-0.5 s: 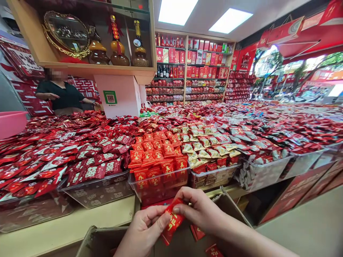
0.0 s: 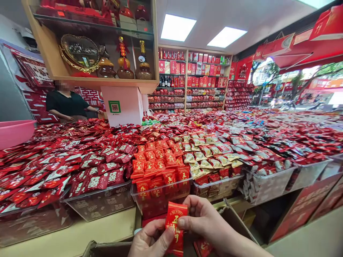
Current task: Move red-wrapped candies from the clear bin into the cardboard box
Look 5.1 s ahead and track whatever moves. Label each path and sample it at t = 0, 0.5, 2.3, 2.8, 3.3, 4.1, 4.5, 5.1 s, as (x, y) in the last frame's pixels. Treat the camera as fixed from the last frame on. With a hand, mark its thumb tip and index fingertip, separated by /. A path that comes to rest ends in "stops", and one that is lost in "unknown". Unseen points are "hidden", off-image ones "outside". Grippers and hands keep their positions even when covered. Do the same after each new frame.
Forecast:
red candy packets with gold lettering: (176, 228) (169, 217) hidden hidden hidden (166, 223) (167, 208) (173, 216)
right hand: (179, 225)/(186, 215) (177, 237)/(170, 229) unknown

